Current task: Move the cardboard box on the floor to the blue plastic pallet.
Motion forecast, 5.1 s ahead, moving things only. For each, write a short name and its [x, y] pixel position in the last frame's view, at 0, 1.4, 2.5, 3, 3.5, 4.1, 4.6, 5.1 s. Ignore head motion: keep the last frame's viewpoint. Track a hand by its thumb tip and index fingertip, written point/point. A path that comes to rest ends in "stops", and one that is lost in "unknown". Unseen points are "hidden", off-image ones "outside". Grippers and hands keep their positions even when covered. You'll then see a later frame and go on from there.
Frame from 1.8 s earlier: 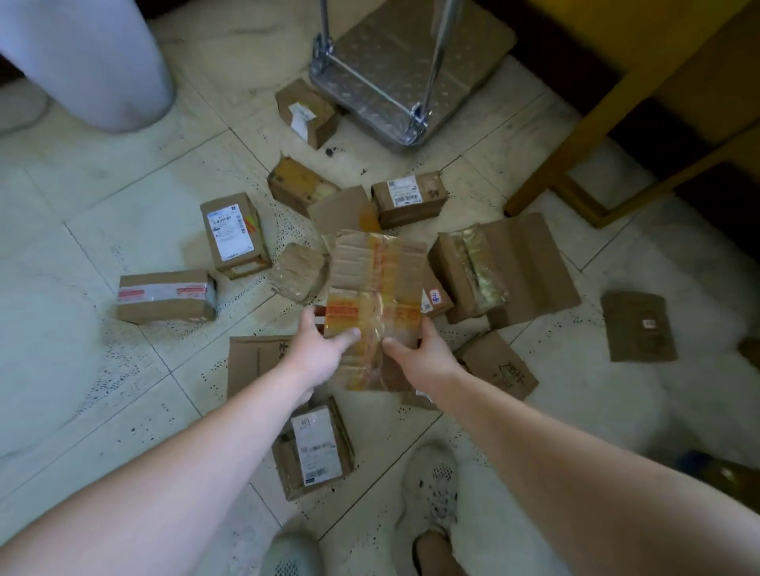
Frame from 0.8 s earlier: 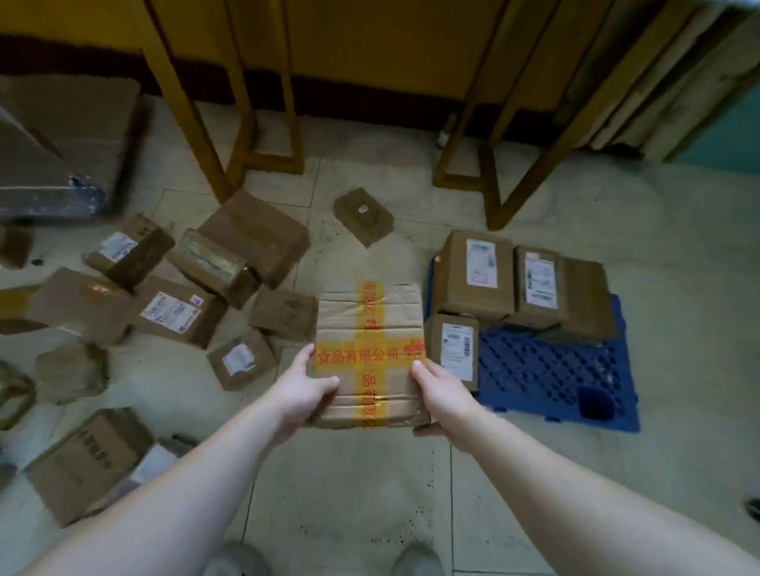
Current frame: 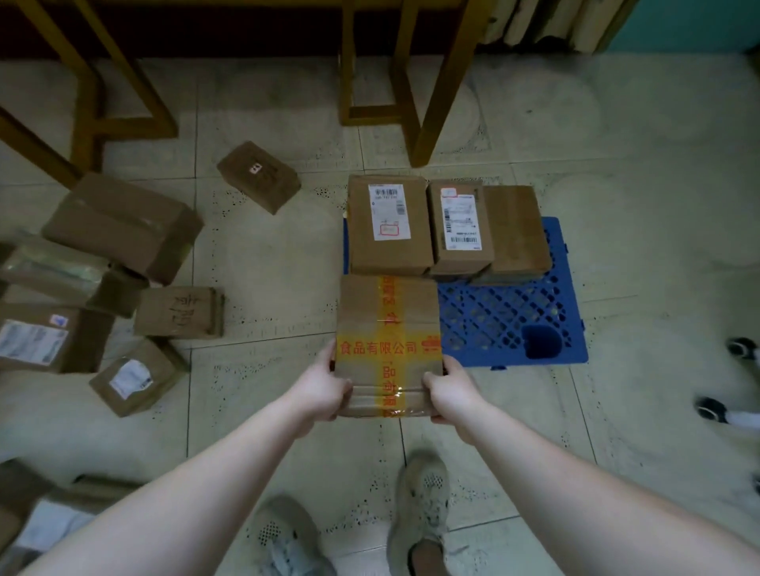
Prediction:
cardboard box with yellow and red tape: [389, 344] [447, 337] [455, 322] stops
plain cardboard box with clear-taped side: [71, 276] [71, 276] [71, 276] [71, 276] [71, 276] [51, 295] [52, 297] outside
left hand: [347, 383]/[338, 338] [414, 362]/[410, 338] [81, 448]/[49, 427] outside outside [12, 318]/[13, 323] [44, 322]/[30, 326] outside
right hand: [429, 375]/[426, 362] [480, 353]/[476, 345] [223, 360]/[249, 338] outside/[30, 383] outside [68, 300]/[74, 260] [60, 304]/[70, 296] outside

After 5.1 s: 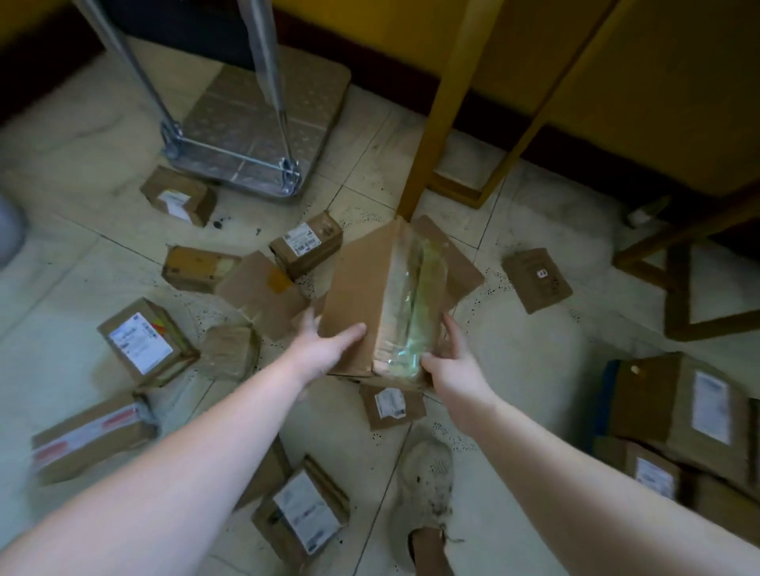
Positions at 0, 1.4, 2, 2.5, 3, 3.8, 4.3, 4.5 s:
plain cardboard box with clear-taped side: [386, 303] outside [655, 531] [645, 522] [668, 531] [704, 552] [715, 563] [721, 568]
left hand: [361, 320]/[323, 304] outside outside/[676, 550] outside/[645, 535] outside/[664, 535] outside/[666, 563] outside/[671, 572] outside/[649, 542]
right hand: [420, 356]/[438, 312] outside outside outside outside outside outside outside

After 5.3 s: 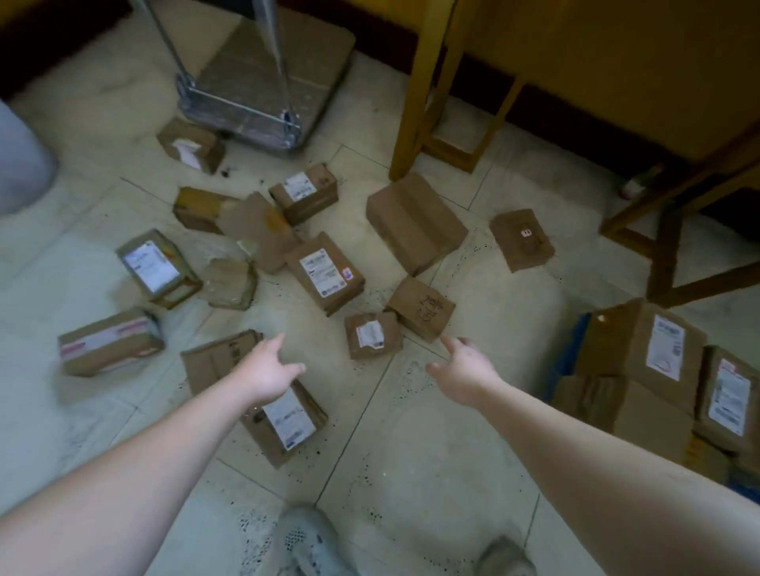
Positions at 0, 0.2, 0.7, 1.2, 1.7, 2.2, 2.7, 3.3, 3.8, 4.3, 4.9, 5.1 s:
square cardboard box with printed Chinese characters: [220, 362] [220, 362] [220, 362] [215, 373] [210, 359] [300, 369] [588, 529] outside [742, 524] [668, 470] [684, 473] [684, 473]
left hand: [305, 359]/[280, 326] [200, 375]/[175, 346] [133, 371]/[106, 359] [180, 383]/[169, 386] [146, 382]/[131, 367] [213, 371]/[220, 333] outside outside outside [683, 513]/[675, 471] [747, 504]/[720, 450] [701, 466]/[668, 413]
right hand: [428, 358]/[444, 329] [340, 352]/[356, 320] [230, 333]/[244, 309] [217, 366]/[224, 353] [191, 337]/[219, 309] [341, 380]/[343, 384] outside outside outside [759, 531]/[746, 528] outside outside

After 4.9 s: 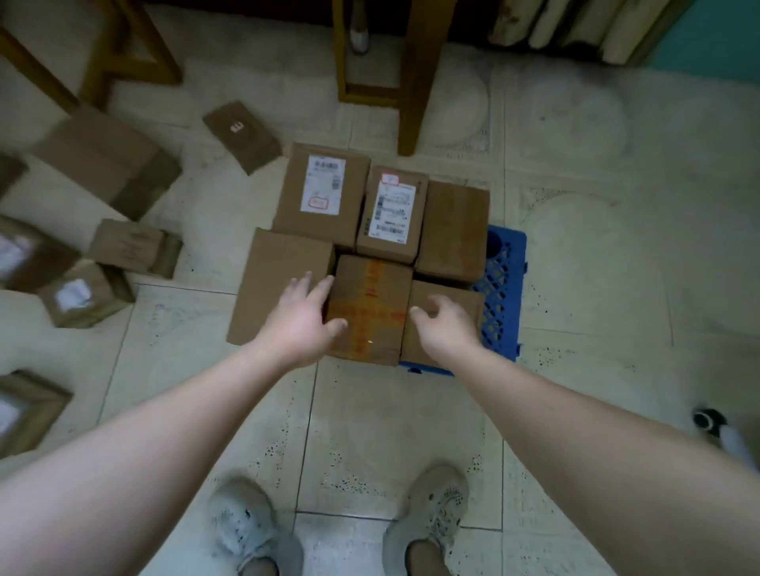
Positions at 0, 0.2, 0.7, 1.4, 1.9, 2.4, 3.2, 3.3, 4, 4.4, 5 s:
small cardboard box with handwritten characters: [134, 247] [134, 247] [134, 247] [134, 247] [122, 243] [114, 231] outside [14, 207] [372, 393] [488, 372] [535, 238]
left hand: [344, 312]/[325, 265] [225, 291]/[197, 244] outside outside [35, 226]/[18, 215] [24, 211]/[23, 219] outside outside [314, 416]/[329, 380] [475, 374]/[460, 337] [520, 229]/[510, 226]
right hand: [414, 301]/[430, 290] [319, 270]/[342, 254] outside/[16, 235] outside/[33, 160] [88, 226]/[128, 222] [78, 209]/[93, 211] outside outside [373, 456]/[381, 433] [452, 472]/[553, 389] [536, 269]/[570, 228]

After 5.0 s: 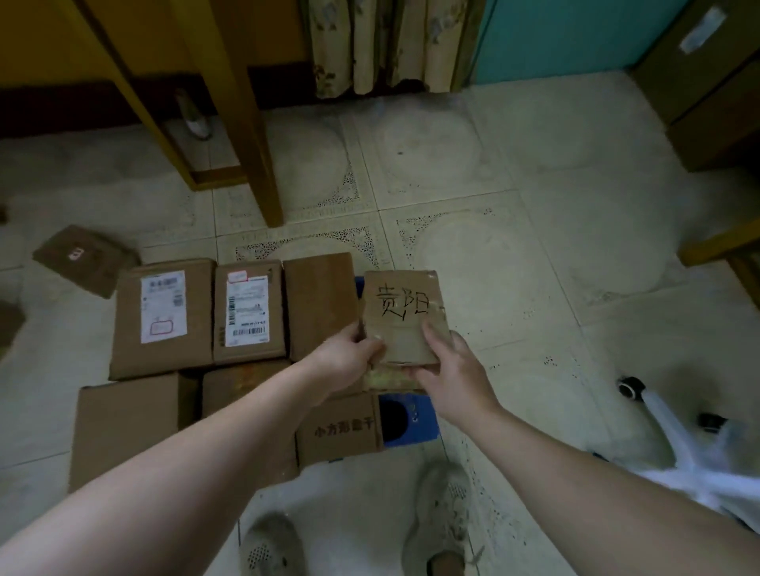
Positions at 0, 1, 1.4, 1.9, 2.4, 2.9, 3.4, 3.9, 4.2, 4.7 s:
small cardboard box with handwritten characters: [404, 321] [385, 302] [403, 293] stops
left hand: [378, 329]/[376, 322] [344, 333]/[327, 313] [247, 343]/[216, 316] outside outside outside outside outside outside outside
right hand: [404, 359]/[423, 310] [390, 334]/[394, 297] [331, 322]/[335, 289] outside outside outside outside outside outside outside

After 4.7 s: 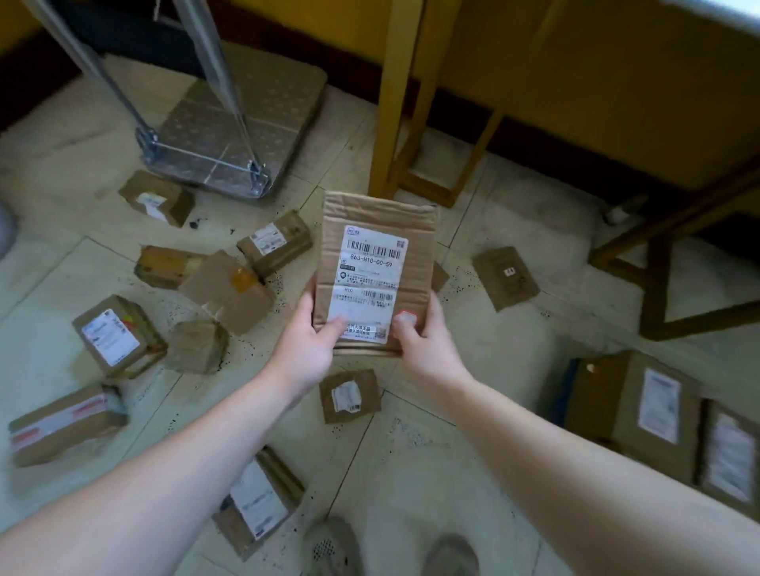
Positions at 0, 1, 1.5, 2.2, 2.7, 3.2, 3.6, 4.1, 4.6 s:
cardboard box with shipping label and red-blue sticker: [375, 274] outside outside outside outside outside outside outside hidden
left hand: [343, 316]/[332, 281] outside outside outside outside outside outside/[671, 513] [538, 489]/[496, 427] [516, 352]/[488, 317]
right hand: [403, 310]/[411, 282] outside outside outside outside outside outside [657, 491]/[657, 435] [601, 357]/[611, 333]

